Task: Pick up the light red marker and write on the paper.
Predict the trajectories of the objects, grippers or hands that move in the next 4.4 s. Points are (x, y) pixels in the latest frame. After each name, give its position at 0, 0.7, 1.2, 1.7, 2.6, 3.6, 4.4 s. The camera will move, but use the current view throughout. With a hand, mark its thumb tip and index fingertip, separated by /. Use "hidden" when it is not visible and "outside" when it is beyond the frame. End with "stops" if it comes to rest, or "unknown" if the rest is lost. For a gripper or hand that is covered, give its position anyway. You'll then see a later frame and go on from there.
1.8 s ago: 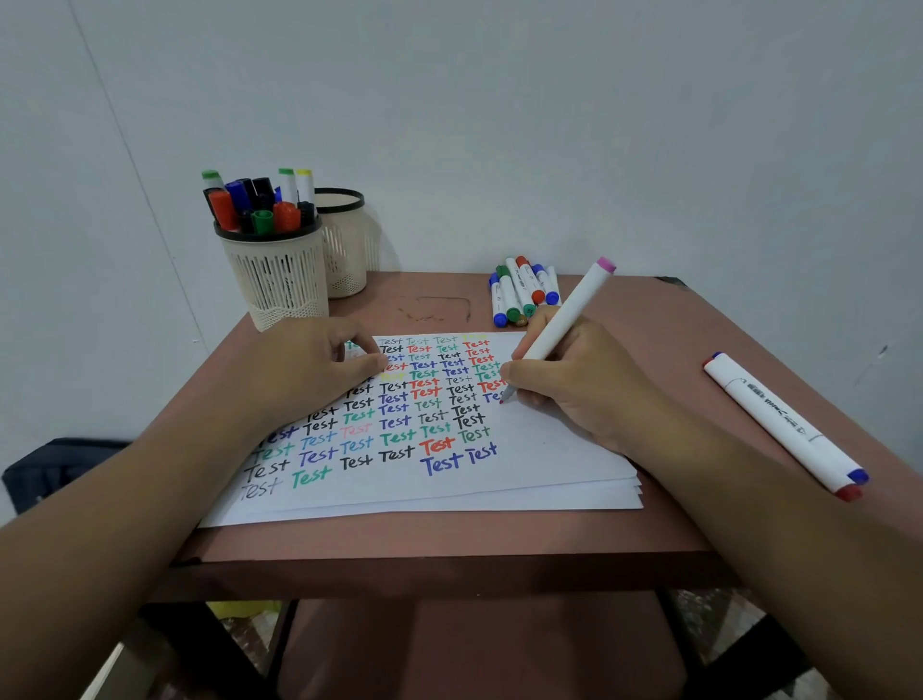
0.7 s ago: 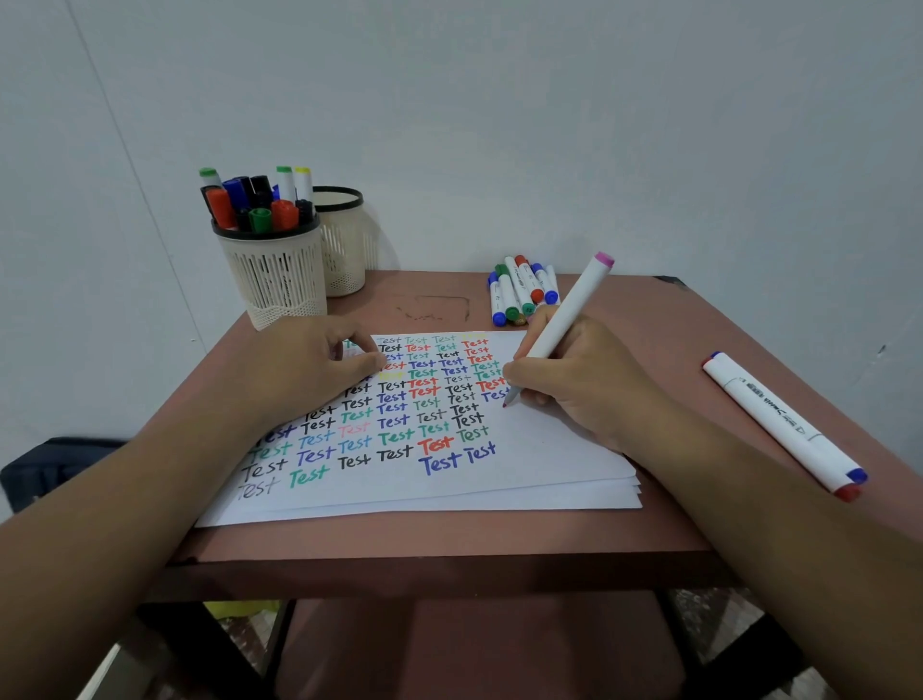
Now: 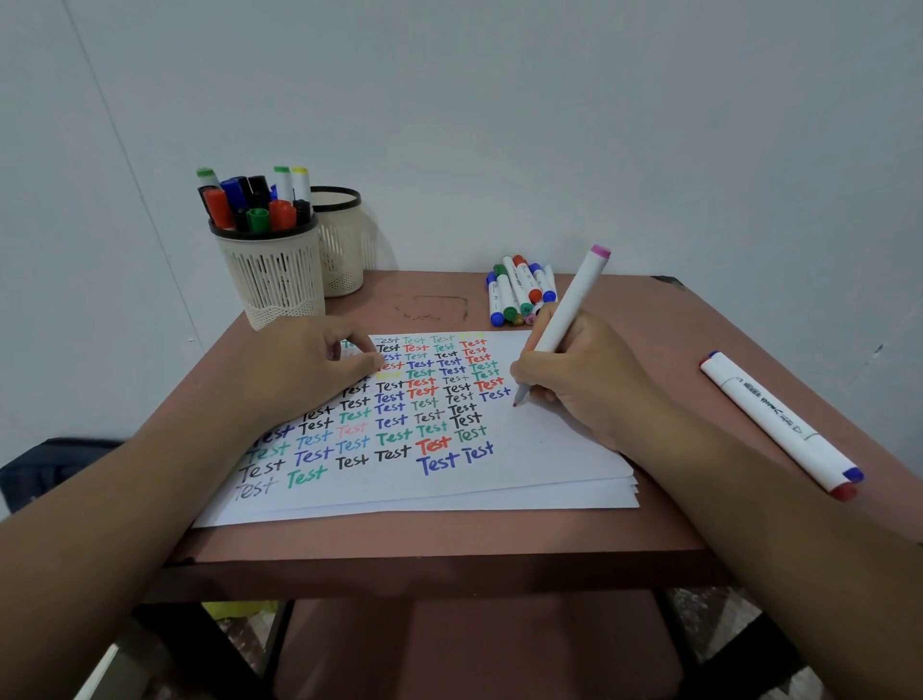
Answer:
white marker with pink end: (564, 318) (573, 311) (469, 274) (387, 287) (419, 292) (815, 275) (907, 385)
white cap of pink marker: hidden (346, 330) (359, 333) (364, 333) (376, 342) (661, 276) (734, 365)
left hand: (385, 348)/(377, 352) (349, 329)/(366, 287) (362, 337)/(367, 327) (370, 346)/(383, 325) (391, 357)/(391, 327) (571, 390)/(544, 342) (793, 450)/(749, 396)
right hand: (516, 372)/(534, 358) (508, 347)/(520, 339) (456, 319)/(471, 300) (388, 326)/(401, 310) (412, 324)/(416, 313) (708, 305)/(711, 349) (793, 402)/(822, 420)

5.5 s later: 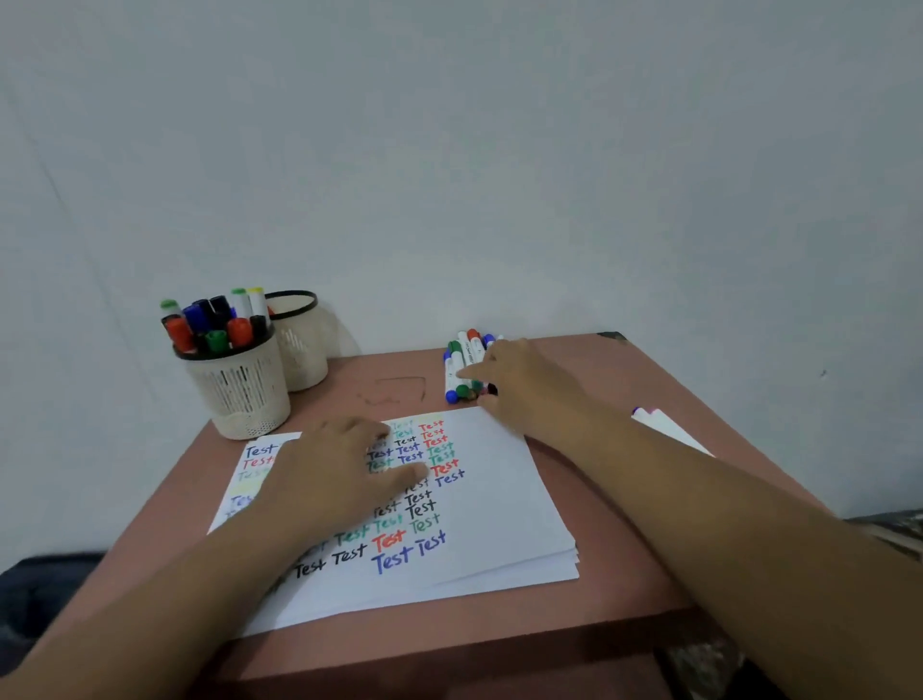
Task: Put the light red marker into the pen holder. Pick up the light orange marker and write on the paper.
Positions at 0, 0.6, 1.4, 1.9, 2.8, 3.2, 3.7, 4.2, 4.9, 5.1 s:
green whiteboard marker: (460, 368) (467, 343) (427, 385) (486, 407) (479, 411) (488, 407) (483, 414) (490, 407) (488, 410) (493, 405)
left hand: (428, 461)/(390, 426) (424, 441)/(397, 393) (406, 417)/(399, 428) (399, 450)/(403, 443) (409, 455)/(403, 449) (416, 460)/(402, 451) stops
right hand: (477, 387)/(457, 366) (490, 344)/(480, 333) (440, 373)/(427, 368) (455, 442)/(466, 419) (446, 442)/(460, 423) (454, 432)/(467, 415) (451, 438)/(463, 420) (459, 434)/(467, 414) (458, 438)/(468, 425) (463, 431)/(474, 418)

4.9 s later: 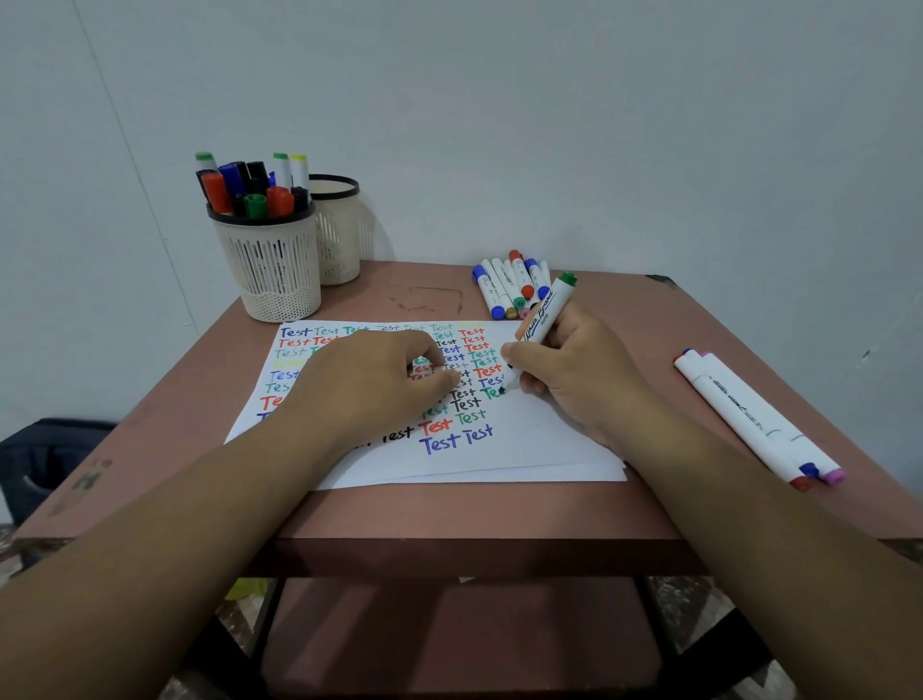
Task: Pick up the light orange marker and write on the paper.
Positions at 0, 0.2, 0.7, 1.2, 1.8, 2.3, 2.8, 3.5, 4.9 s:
green whiteboard marker: (541, 323) (548, 318) (547, 318) (547, 318) (555, 309) (511, 335) (502, 346) (455, 250) (330, 185)
green marker cap: hidden hidden hidden hidden (415, 346) (441, 350) (437, 351) (417, 229) (330, 180)
left hand: (456, 362)/(438, 362) (456, 362)/(438, 360) (456, 362)/(438, 360) (455, 363)/(438, 362) (424, 357)/(437, 332) (449, 362)/(454, 353) (437, 353)/(436, 365) (400, 294)/(362, 266) (384, 327)/(380, 303)
right hand: (504, 349)/(517, 335) (510, 342)/(525, 329) (511, 342)/(524, 326) (511, 344)/(525, 328) (518, 327)/(522, 315) (503, 347)/(511, 332) (489, 363)/(501, 348) (465, 272)/(442, 230) (433, 225)/(413, 229)

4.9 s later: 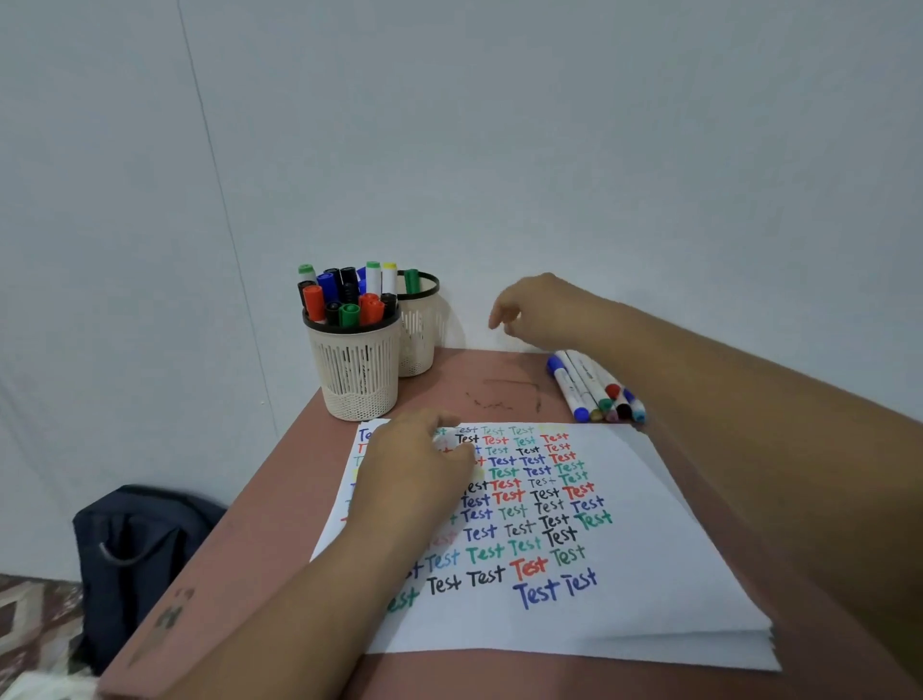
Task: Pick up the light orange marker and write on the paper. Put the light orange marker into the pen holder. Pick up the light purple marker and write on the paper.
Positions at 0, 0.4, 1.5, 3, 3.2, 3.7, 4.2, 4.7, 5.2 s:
blue whiteboard marker: (568, 388) (571, 396) (541, 400) (655, 474) (650, 476) (657, 474) (661, 472) (665, 468) (674, 465)
left hand: (466, 436)/(461, 407) (463, 438)/(461, 409) (515, 425)/(512, 432) (552, 489)/(528, 470) stops
right hand: (511, 321)/(490, 323) (590, 379)/(546, 400) (525, 394)/(525, 399) (603, 487)/(617, 478) (600, 490)/(612, 478) (605, 490)/(620, 480) (608, 492)/(623, 480) (609, 484)/(624, 473) (616, 479)/(631, 469)

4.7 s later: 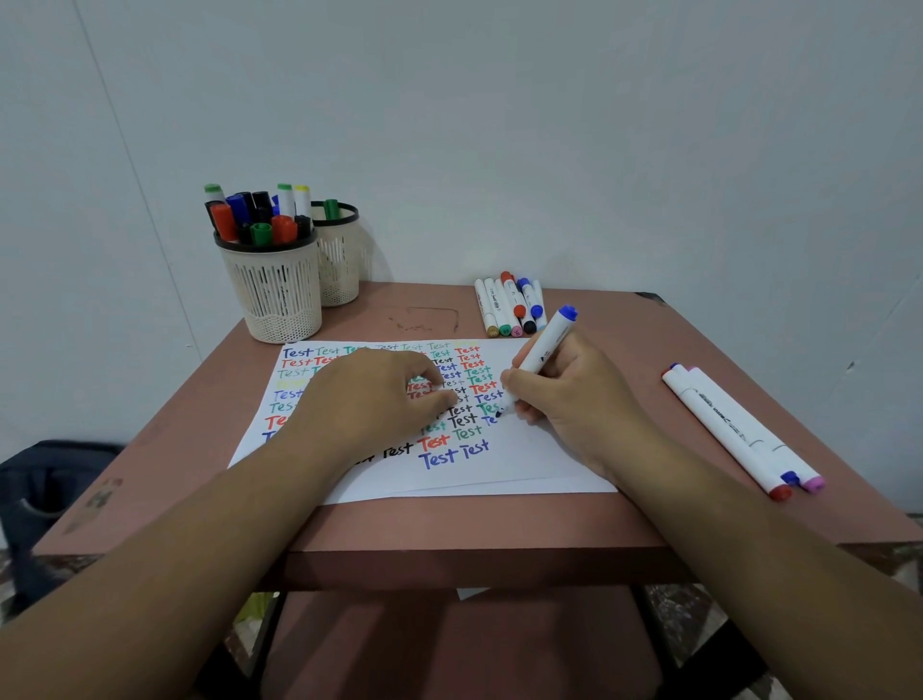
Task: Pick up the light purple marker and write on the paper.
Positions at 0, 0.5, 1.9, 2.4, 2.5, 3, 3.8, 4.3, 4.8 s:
blue whiteboard marker: (541, 351) (549, 348) (549, 342) (507, 363) (502, 371) (498, 374) (450, 283) (356, 132) (317, 207)
blue marker cap: hidden hidden (418, 365) (437, 373) (438, 375) (436, 374) (429, 263) (368, 87) (317, 205)
left hand: (455, 383)/(438, 373) (455, 383)/(436, 376) (430, 373)/(434, 345) (447, 386)/(451, 371) (447, 386)/(454, 372) (433, 371)/(443, 370) (409, 334)/(371, 302) (394, 343)/(372, 309) (401, 341)/(361, 297)
right hand: (504, 375)/(515, 364) (510, 371)/(521, 360) (527, 352)/(521, 339) (497, 380)/(508, 357) (488, 389)/(502, 368) (484, 393)/(497, 373) (462, 310)/(432, 237) (366, 146)/(375, 73) (349, 197)/(349, 145)

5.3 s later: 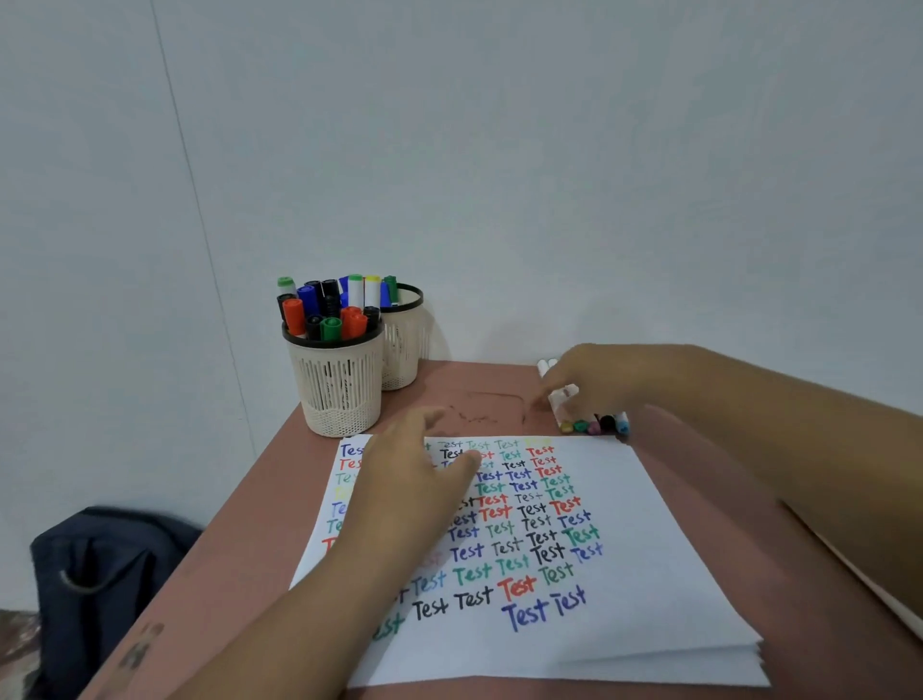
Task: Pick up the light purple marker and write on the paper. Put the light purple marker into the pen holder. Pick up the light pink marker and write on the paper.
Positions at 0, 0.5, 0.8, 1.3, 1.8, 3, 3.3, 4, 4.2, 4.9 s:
white marker with ochre end: (554, 397) (551, 401) (539, 402) (514, 430) (482, 446) (608, 423) (664, 442) (682, 491) (681, 494) (679, 499)
left hand: (476, 446)/(445, 401) (474, 447)/(447, 400) (475, 452)/(452, 399) (468, 443)/(470, 461) (455, 444)/(422, 382) (569, 516)/(498, 383) (531, 463)/(516, 442) (543, 479)/(513, 438) (526, 481)/(504, 432) (512, 485)/(500, 435)
right hand: (557, 413)/(528, 406) (545, 432)/(540, 424) (543, 395)/(532, 400) (587, 408)/(566, 413) (520, 464)/(517, 446) (591, 411)/(586, 420) (640, 418)/(616, 437) (602, 540)/(618, 534) (598, 541)/(618, 538) (598, 540)/(623, 542)

